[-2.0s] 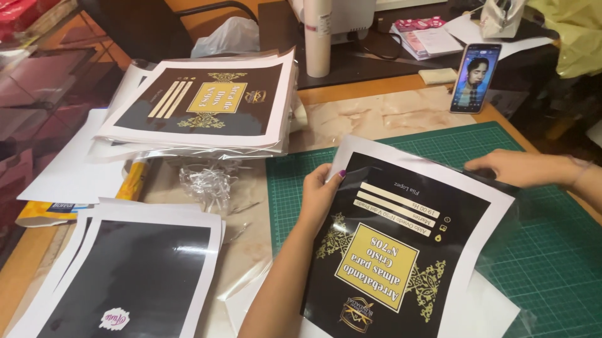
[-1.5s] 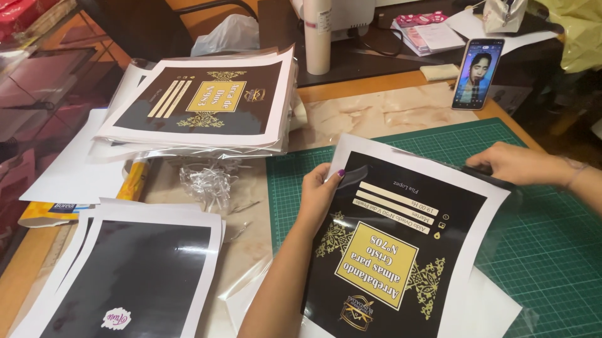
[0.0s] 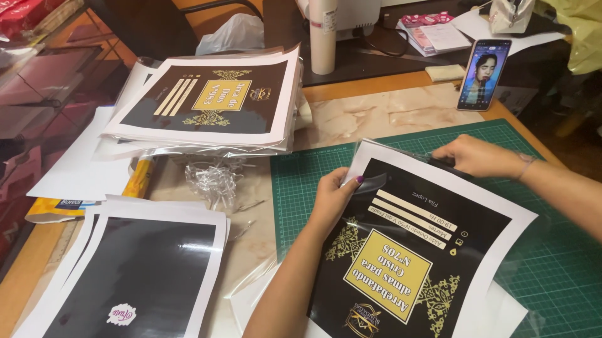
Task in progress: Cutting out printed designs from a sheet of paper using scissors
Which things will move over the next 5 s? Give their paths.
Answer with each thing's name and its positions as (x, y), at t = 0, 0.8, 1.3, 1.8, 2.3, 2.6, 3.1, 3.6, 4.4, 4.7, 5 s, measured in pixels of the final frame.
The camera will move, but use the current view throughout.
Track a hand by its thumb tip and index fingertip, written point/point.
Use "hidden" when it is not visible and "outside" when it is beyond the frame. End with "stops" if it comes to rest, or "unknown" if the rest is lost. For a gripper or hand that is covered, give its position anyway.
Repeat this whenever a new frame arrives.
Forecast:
laminated black and gold printed sheet (Arrebatando almas para Cristo): (398, 253) (382, 253) (399, 258) (386, 257) (378, 266) (381, 267) (381, 270) (381, 271) stops
black-handled scissors: (428, 158) (462, 138) (468, 141) (481, 161) (550, 182) (525, 174) (522, 178) (519, 180) (500, 182) (497, 179) (482, 183)
left hand: (361, 178)/(363, 178) (356, 159)/(357, 163) (334, 209)/(325, 206) (298, 232)/(299, 226) (284, 239)/(288, 232) (285, 239)/(287, 230) (287, 241)/(290, 232) stops
right hand: (438, 170)/(444, 177) (468, 169)/(459, 163) (447, 172)/(457, 170) (462, 188)/(482, 189) (568, 215)/(574, 198) (545, 207)/(554, 186) (548, 211)/(543, 193) (546, 213)/(561, 185) (523, 213)/(539, 189) (518, 209)/(537, 184) (501, 204)/(506, 197)

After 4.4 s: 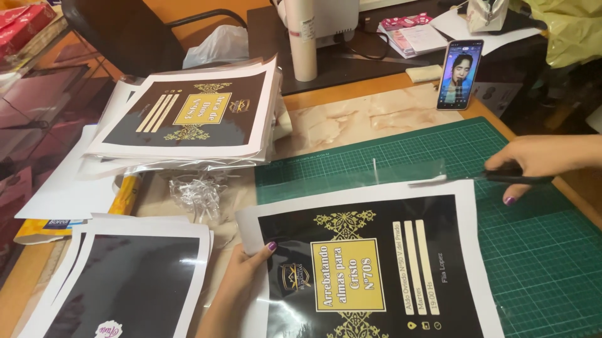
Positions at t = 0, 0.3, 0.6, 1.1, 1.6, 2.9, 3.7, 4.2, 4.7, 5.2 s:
laminated black and gold printed sheet (Arrebatando almas para Cristo): (370, 274) (370, 274) (370, 275) (372, 275) (375, 277) (386, 283) (395, 282) (399, 285) (398, 287) (401, 290)
black-handled scissors: (481, 177) (477, 174) (462, 179) (451, 178) (422, 182) (376, 189) (362, 188) (345, 191) (339, 193) (324, 197)
left hand: (275, 246)/(278, 236) (275, 245)/(279, 235) (274, 246)/(279, 237) (276, 245)/(280, 235) (279, 245)/(284, 240) (287, 247)/(293, 240) (293, 243)/(301, 239) (292, 235)/(298, 250) (297, 228)/(297, 250) (301, 231)/(301, 252)
right hand: (504, 207)/(517, 181) (499, 202)/(514, 177) (480, 199)/(485, 191) (478, 194)/(483, 189) (437, 203)/(440, 197) (393, 202)/(406, 190) (377, 198)/(386, 191) (360, 200)/(369, 193) (358, 203)/(355, 194) (342, 210)/(342, 196)

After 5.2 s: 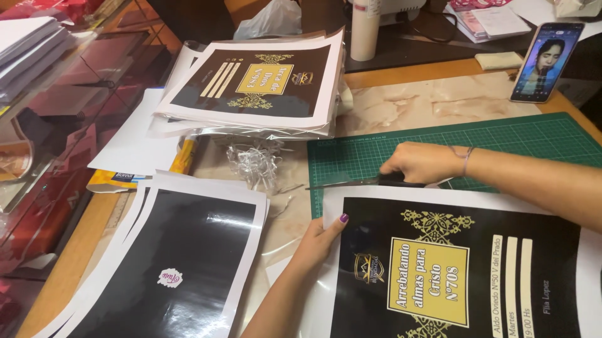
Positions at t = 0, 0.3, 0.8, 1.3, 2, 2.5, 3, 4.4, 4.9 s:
laminated black and gold printed sheet (Arrebatando almas para Cristo): (455, 284) (454, 282) (452, 273) (433, 235) (376, 267) (382, 272) (382, 274) (395, 284) (401, 288)
black-handled scissors: (373, 181) (409, 165) (415, 171) (490, 142) (547, 164) (517, 160) (520, 157) (464, 157) (442, 158)
left hand: (351, 211)/(349, 232) (349, 211)/(350, 230) (343, 216)/(348, 209) (329, 207)/(355, 205) (319, 199)/(317, 199) (321, 203)/(319, 195) (322, 204)/(321, 191) (338, 210)/(339, 200) (345, 212)/(345, 206)
right hand: (393, 196)/(392, 182) (428, 185)/(423, 175) (426, 198)/(433, 189) (477, 182)/(479, 174) (565, 199)/(570, 178) (534, 194)/(554, 173) (538, 192)/(568, 164) (486, 171)/(498, 168) (460, 174)/(475, 167)

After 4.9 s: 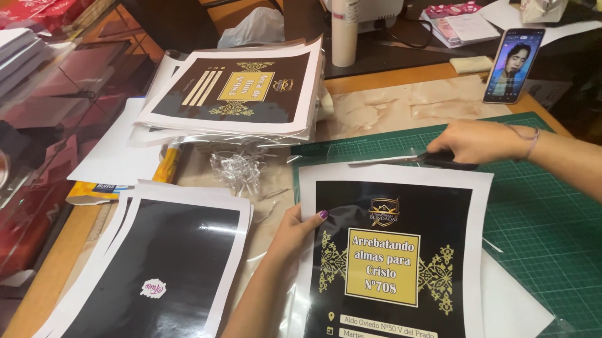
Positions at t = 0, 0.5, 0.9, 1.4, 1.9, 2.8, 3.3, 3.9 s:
laminated black and gold printed sheet (Arrebatando almas para Cristo): (383, 286) (386, 290) (386, 291) (388, 291) (386, 292) (407, 222) (401, 231) (401, 237)
black-handled scissors: (419, 159) (400, 163) (387, 162) (376, 162) (383, 159) (517, 130) (511, 167) (523, 154)
left hand: (327, 215)/(327, 208) (343, 217)/(339, 212) (344, 218)/(340, 214) (345, 220)/(343, 213) (344, 220)/(342, 213) (283, 199)/(316, 206) (324, 216)/(324, 209) (316, 233)/(322, 222)
right hand: (436, 173)/(449, 166) (417, 183)/(417, 170) (408, 184)/(404, 169) (396, 184)/(388, 168) (398, 180)/(394, 172) (493, 165)/(520, 165) (496, 203)/(508, 197) (494, 188)/(509, 188)

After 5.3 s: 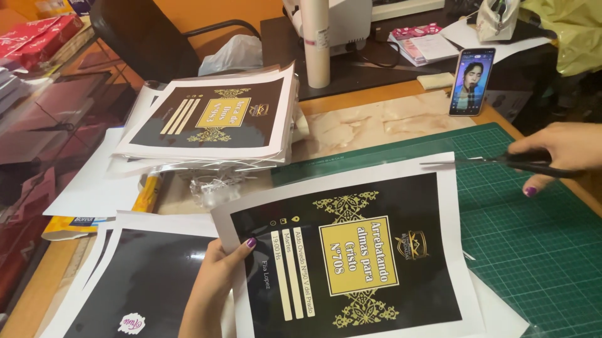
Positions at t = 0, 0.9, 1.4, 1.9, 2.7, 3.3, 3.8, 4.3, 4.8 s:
laminated black and gold printed sheet (Arrebatando almas para Cristo): (344, 259) (344, 268) (343, 268) (347, 274) (346, 275) (347, 275) stops
black-handled scissors: (499, 161) (483, 167) (484, 166) (462, 181) (462, 180) (461, 181) (461, 181) (449, 186) (435, 188)
left hand: (254, 241)/(261, 240) (262, 244)/(268, 241) (261, 245)/(268, 241) (264, 247)/(270, 241) (265, 248)/(270, 242) (266, 248)/(271, 242) (266, 248)/(271, 240) stops
right hand: (525, 195)/(526, 174) (507, 197)/(519, 175) (507, 195)/(523, 174) (485, 211)/(497, 180) (480, 201)/(488, 192) (480, 201)/(488, 190) (479, 199)/(488, 190) (470, 207)/(475, 197) (447, 208)/(450, 204)

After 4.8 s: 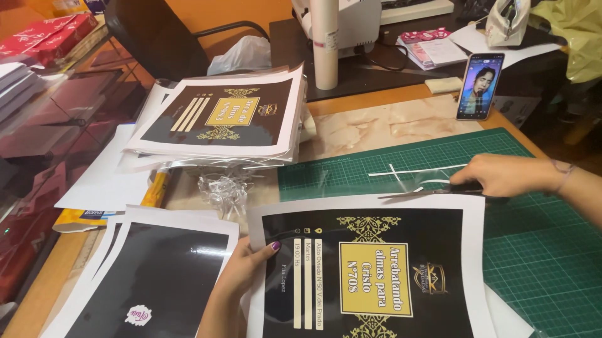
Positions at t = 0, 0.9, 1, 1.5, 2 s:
laminated black and gold printed sheet (Arrebatando almas para Cristo): (357, 278) (362, 282) (362, 282) (370, 289) (370, 288)
black-handled scissors: (444, 190) (415, 193) (416, 191) (401, 197) (394, 196)
left hand: (276, 246)/(283, 238) (281, 246)/(286, 239) (282, 246)/(286, 239) (289, 249)/(292, 239) (291, 250)/(293, 239)
right hand: (456, 210)/(458, 206) (439, 208)/(443, 201) (444, 198)/(447, 194) (426, 204)/(420, 204) (424, 193)/(419, 200)

